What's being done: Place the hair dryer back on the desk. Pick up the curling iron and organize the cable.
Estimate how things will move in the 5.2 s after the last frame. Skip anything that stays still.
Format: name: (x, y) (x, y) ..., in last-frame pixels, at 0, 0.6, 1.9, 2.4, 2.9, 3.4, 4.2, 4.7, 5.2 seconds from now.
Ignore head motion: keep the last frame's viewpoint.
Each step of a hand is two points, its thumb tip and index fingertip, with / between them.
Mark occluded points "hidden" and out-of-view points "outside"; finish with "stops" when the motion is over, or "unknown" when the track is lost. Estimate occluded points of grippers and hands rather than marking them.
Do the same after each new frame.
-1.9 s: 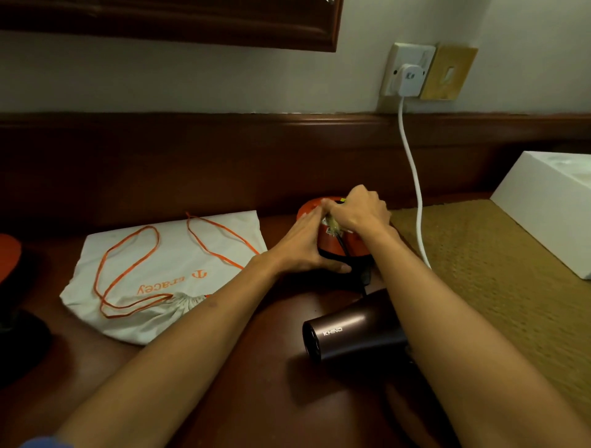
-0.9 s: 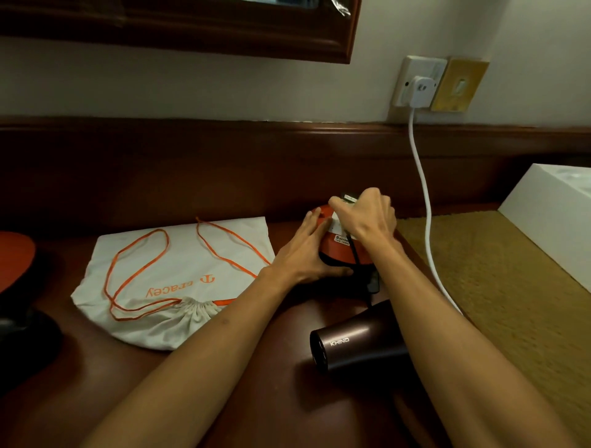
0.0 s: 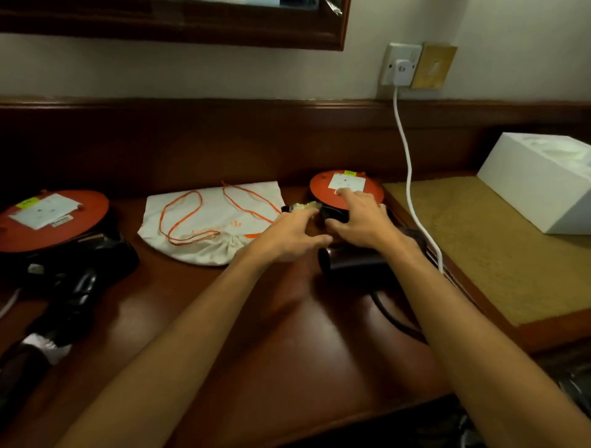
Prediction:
bronze hair dryer with black cord: (368, 259) (373, 244) (220, 290) (222, 280) (222, 276) (221, 281) (238, 293) (226, 288) (243, 316)
left hand: (331, 237)/(322, 210) (341, 275)/(330, 243) (258, 232)/(248, 229) (230, 217)/(233, 215) (225, 227)/(228, 218) (241, 240)/(238, 246) (256, 253)/(256, 206) (240, 244)/(253, 210) (265, 253)/(277, 218)
right hand: (328, 220)/(338, 194) (405, 310)/(417, 293) (266, 207)/(278, 167) (241, 263)/(228, 249) (262, 318)/(259, 315) (252, 247)/(252, 239) (267, 223)/(268, 238) (309, 304)/(317, 312) (318, 229)/(318, 232)

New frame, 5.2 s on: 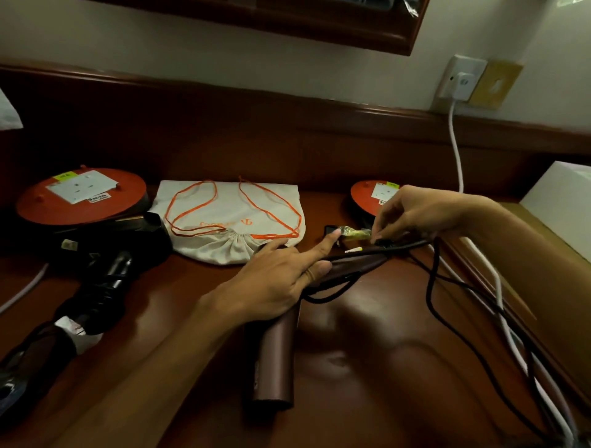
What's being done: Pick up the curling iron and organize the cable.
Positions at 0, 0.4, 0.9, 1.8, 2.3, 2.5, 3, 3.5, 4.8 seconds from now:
bronze hair dryer with black cord: (282, 323) (281, 332) (273, 305) (261, 323) (261, 331) (263, 330) (258, 318) (242, 328) (236, 329)
left hand: (326, 256)/(337, 220) (335, 268)/(330, 260) (312, 257)/(327, 244) (317, 279)/(332, 271) (316, 277)/(348, 261) (318, 273)/(340, 266) (301, 267)/(322, 264) (307, 286)/(322, 266) (291, 290)/(323, 286)
right hand: (377, 238)/(376, 241) (323, 249)/(314, 249) unknown

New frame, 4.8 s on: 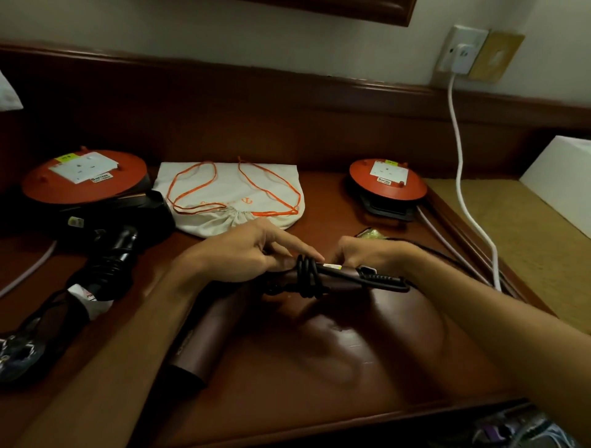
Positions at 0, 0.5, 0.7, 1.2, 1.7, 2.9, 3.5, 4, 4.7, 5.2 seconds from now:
bronze hair dryer with black cord: (238, 296) (244, 306) (245, 302) (242, 307) (245, 277) (274, 317) (258, 310) (250, 291) (252, 311) (247, 302)
left hand: (290, 259)/(321, 255) (304, 260)/(328, 239) (288, 248)/(323, 225) (281, 250)/(322, 233) (265, 223)/(289, 202) (323, 258)/(358, 223) (294, 249)/(343, 219) (280, 239)/(320, 222) (345, 290)/(346, 254) (332, 271)/(334, 248)
right hand: (334, 286)/(336, 292) (331, 257)/(335, 268) (318, 259)/(317, 253) (336, 292)/(334, 294) (352, 274)/(365, 317) (360, 258)/(361, 258) (379, 271)/(374, 274) (333, 283)/(354, 305) (340, 268)/(351, 270) (343, 276)/(328, 281)

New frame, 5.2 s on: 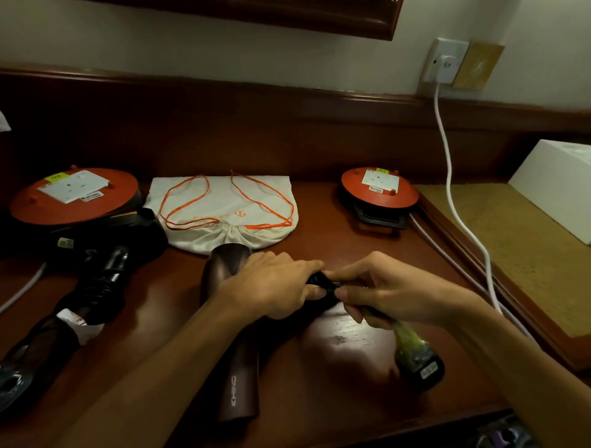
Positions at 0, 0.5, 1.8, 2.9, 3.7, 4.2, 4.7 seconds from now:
bronze hair dryer with black cord: (242, 319) (225, 295) (244, 289) (225, 293) (225, 287) (220, 299) (220, 303)
left hand: (326, 284)/(328, 260) (292, 246)/(309, 233) (340, 306)/(333, 270) (327, 303)/(331, 263) (331, 255)/(320, 229) (327, 251)/(310, 218) (309, 256)/(293, 236)
right hand: (338, 289)/(323, 295) (332, 304)/(320, 316) (350, 283)/(353, 271) (363, 268)/(357, 254) (358, 230)/(324, 241) (335, 220)/(337, 240) (331, 215)/(333, 240)

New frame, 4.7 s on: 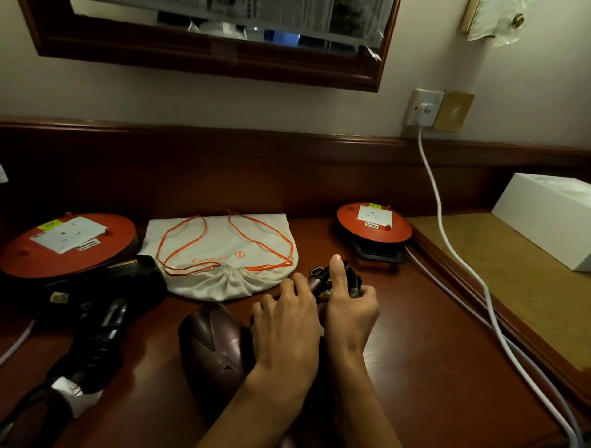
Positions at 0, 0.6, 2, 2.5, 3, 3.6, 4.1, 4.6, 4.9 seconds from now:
bronze hair dryer with black cord: (226, 356) (229, 357) (233, 333) (232, 332) (238, 325) (243, 324) (247, 320) (245, 306) (300, 289)
left hand: (316, 300)/(298, 279) (322, 298)/(297, 269) (333, 264)/(323, 269) (331, 267)/(329, 275) (359, 326)/(327, 294) (344, 327)/(338, 300) (332, 335)/(329, 264) (264, 337)/(226, 279) (275, 312)/(265, 284)
right hand: (337, 257)/(339, 282) (338, 269)/(333, 283) (361, 287)/(348, 276) (364, 282)/(348, 276) (360, 285)/(349, 292) (352, 326)/(353, 278) (356, 359)/(352, 280) (303, 312)/(293, 281) (332, 343)/(341, 321)

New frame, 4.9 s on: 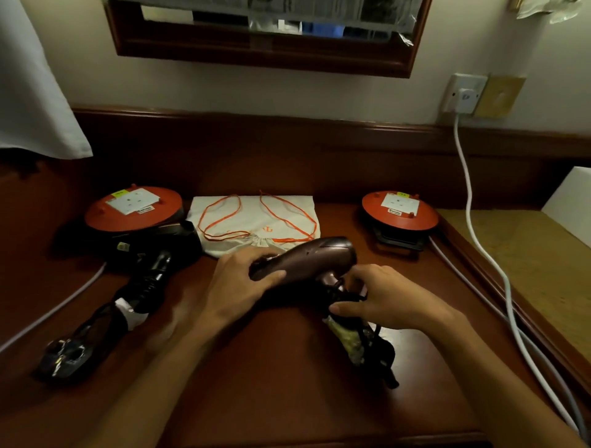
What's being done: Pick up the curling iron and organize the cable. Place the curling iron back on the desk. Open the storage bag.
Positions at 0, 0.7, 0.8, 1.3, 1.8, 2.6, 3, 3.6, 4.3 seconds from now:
bronze hair dryer with black cord: (314, 261) (402, 258) (408, 255) (403, 252) (412, 254) stops
white storage bag with orange drawstrings: (255, 223) (255, 223) (255, 223) (255, 223) (256, 225) (259, 226) (258, 228) (256, 228) (257, 234)
left hand: (286, 274)/(280, 251) (375, 269)/(371, 240) (383, 264)/(378, 235) (369, 263)/(366, 235) (256, 231)/(244, 222) (267, 257)/(256, 251) (251, 248)/(246, 234) (232, 242)/(227, 230) (236, 259)/(250, 258)
right hand: (333, 306)/(344, 289) (408, 281)/(438, 241) (415, 277)/(448, 240) (416, 273)/(443, 236) (330, 235)/(334, 224) (265, 255)/(271, 255) (289, 240)/(296, 238) (291, 234)/(289, 227) (312, 229)/(309, 226)

